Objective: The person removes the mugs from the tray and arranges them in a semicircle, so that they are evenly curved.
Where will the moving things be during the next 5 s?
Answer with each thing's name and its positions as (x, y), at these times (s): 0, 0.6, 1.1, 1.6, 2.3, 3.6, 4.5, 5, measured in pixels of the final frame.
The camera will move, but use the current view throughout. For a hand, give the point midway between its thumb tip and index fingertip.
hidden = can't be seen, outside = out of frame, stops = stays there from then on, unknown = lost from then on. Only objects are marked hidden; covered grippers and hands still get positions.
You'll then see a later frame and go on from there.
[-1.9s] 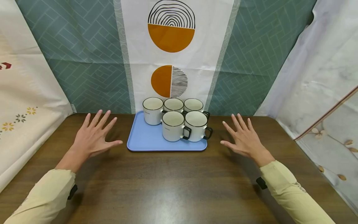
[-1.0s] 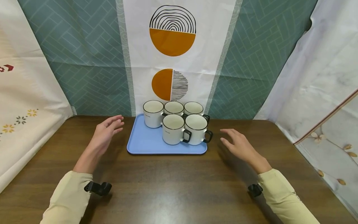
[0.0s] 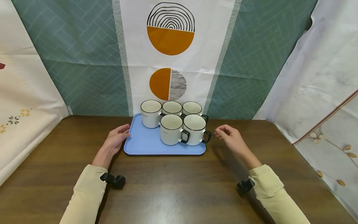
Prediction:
white mug with black rim and handle: (194, 129) (194, 129) (194, 130) (194, 130) (194, 131) (219, 112) (226, 118) (225, 120)
right hand: (214, 131) (203, 134) (204, 135) (206, 135) (208, 135) (235, 115) (240, 120) (238, 121)

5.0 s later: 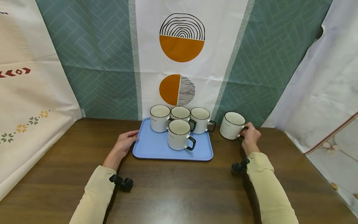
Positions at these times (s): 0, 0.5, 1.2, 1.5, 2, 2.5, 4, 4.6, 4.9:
white mug with black rim and handle: (179, 134) (179, 134) (179, 134) (179, 134) (179, 134) (179, 134) (180, 137) (190, 135) (203, 122)
right hand: (246, 128) (243, 129) (242, 116) (221, 123) (193, 137) (184, 144) (191, 140) (202, 137) (219, 125)

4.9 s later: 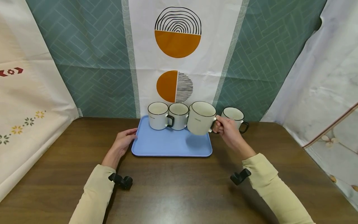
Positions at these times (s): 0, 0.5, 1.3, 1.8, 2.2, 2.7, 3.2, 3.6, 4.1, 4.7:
white mug with black rim and handle: (201, 118) (235, 97) (263, 111) (256, 125) (253, 127) stops
right hand: (217, 122) (251, 100) (275, 113) (267, 126) (263, 131) (261, 133) (262, 131) (264, 117) (234, 113) (214, 118)

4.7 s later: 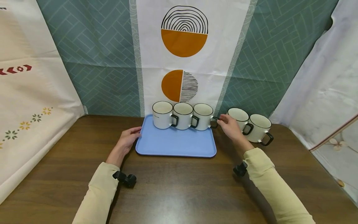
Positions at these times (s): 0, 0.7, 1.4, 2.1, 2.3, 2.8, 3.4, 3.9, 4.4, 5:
white mug with black rim and handle: (202, 117) (202, 117) (202, 117) (204, 114) (207, 111) (223, 103) (267, 110) (290, 119) (293, 133) (283, 146)
right hand: (218, 118) (209, 119) (212, 120) (212, 117) (217, 114) (238, 107) (287, 117) (311, 128) (315, 140) (305, 150)

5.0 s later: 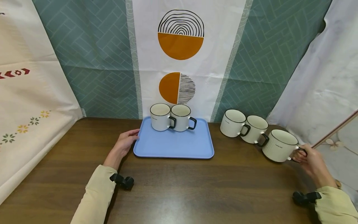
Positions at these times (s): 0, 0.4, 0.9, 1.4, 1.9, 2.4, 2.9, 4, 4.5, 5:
white mug with black rim and handle: (280, 146) (273, 147) (270, 146) stops
right hand: (301, 151) (291, 154) (283, 154) (288, 146) (272, 123) (237, 111) (205, 115) (185, 123) (185, 122) (187, 120)

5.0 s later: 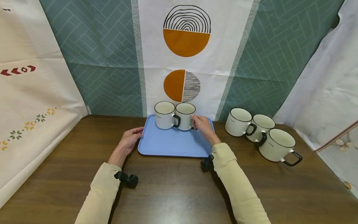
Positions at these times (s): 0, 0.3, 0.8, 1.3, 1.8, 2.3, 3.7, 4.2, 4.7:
white mug with black rim and handle: (185, 116) (189, 117) (194, 114) (199, 113) (223, 121) (247, 142) (278, 164) (280, 165) (281, 166)
right hand: (191, 119) (195, 118) (202, 116) (211, 118) (239, 127) (266, 147) (300, 172) unknown

